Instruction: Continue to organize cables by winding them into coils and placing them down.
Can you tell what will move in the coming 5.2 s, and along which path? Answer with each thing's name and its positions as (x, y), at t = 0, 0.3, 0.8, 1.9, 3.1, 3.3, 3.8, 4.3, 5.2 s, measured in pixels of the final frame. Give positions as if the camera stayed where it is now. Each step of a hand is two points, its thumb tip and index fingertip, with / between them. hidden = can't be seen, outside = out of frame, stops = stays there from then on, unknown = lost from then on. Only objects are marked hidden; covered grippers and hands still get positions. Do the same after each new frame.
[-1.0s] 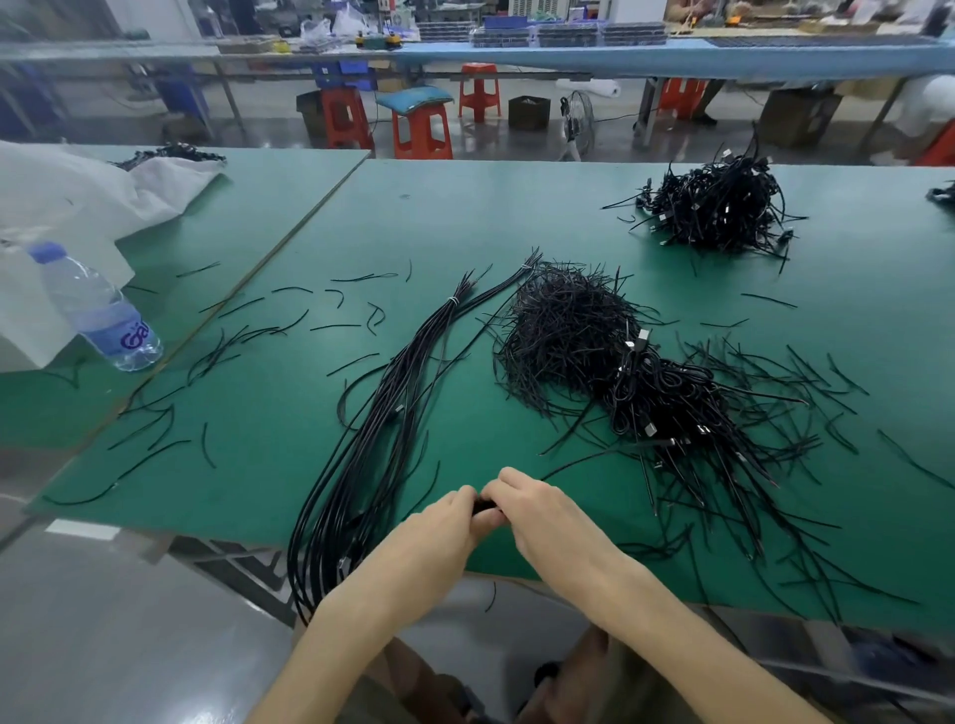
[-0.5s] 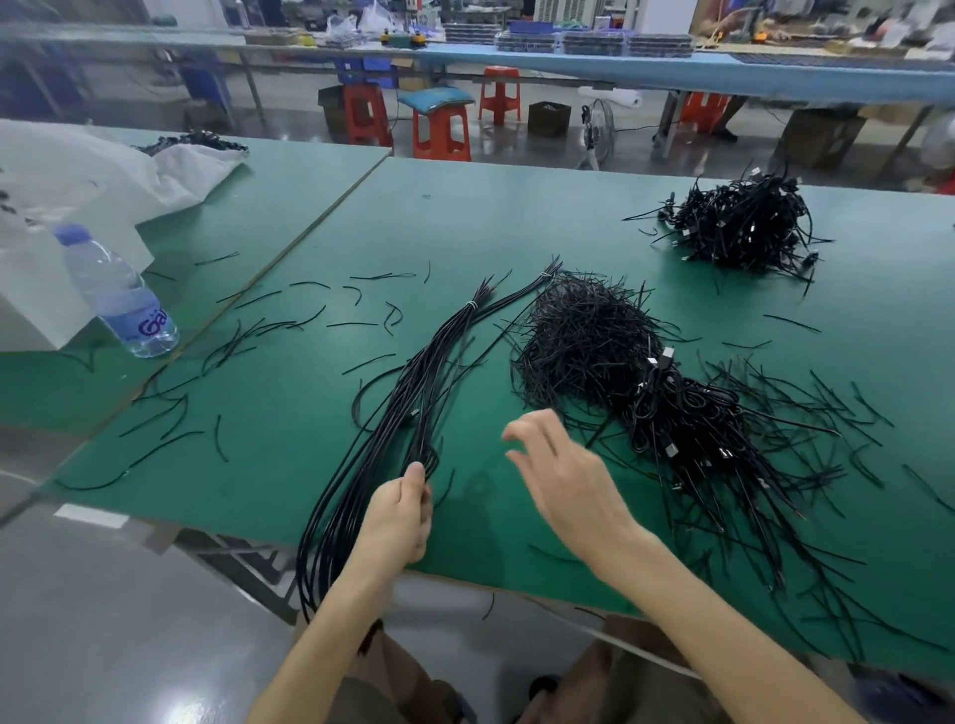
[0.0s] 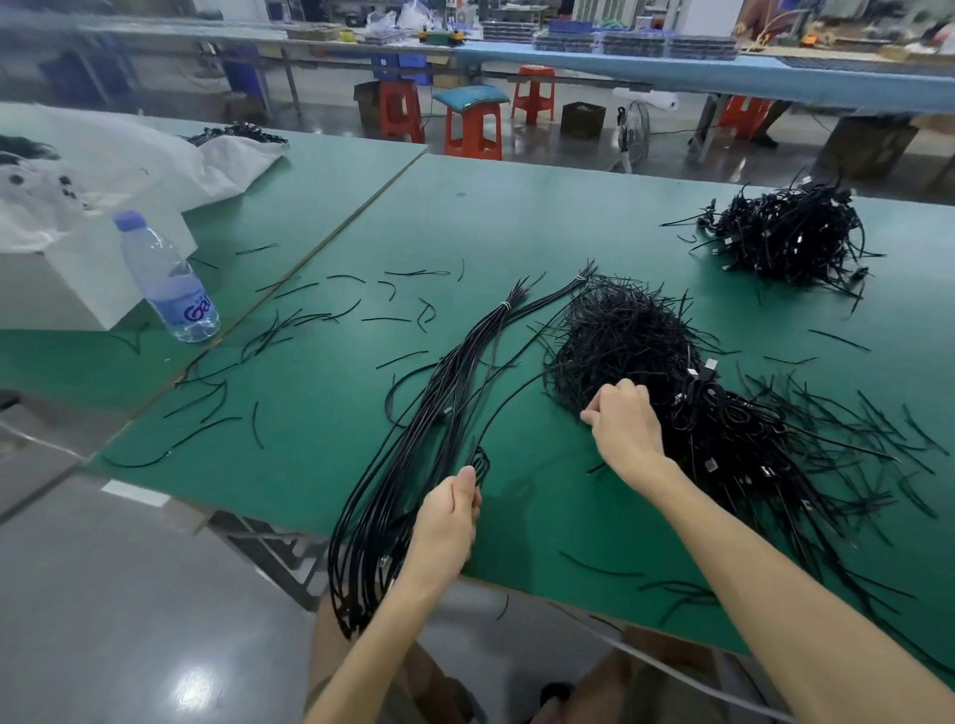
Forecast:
black USB cable: (476, 466) (472, 462) (515, 464) (541, 490) (534, 531) (566, 507) (585, 470) (543, 508) (542, 534)
short black twist tie: hidden hidden (508, 464) hidden hidden (529, 491) (540, 502) (551, 512) hidden
left hand: (467, 467)/(475, 512) (462, 460)/(469, 499) (503, 458)/(500, 503) (518, 473)/(544, 536) (531, 488)/(534, 530) (527, 496)/(549, 439) (591, 470)/(573, 447) (533, 475)/(541, 458) (575, 485)/(530, 553)
right hand: (590, 404)/(597, 410) (587, 401)/(590, 409) (529, 494)/(533, 498) (523, 504)/(516, 499) (562, 535)/(558, 539) (580, 520)/(579, 529) (576, 498)/(561, 503) (585, 531)/(562, 524) (580, 515)/(572, 525)

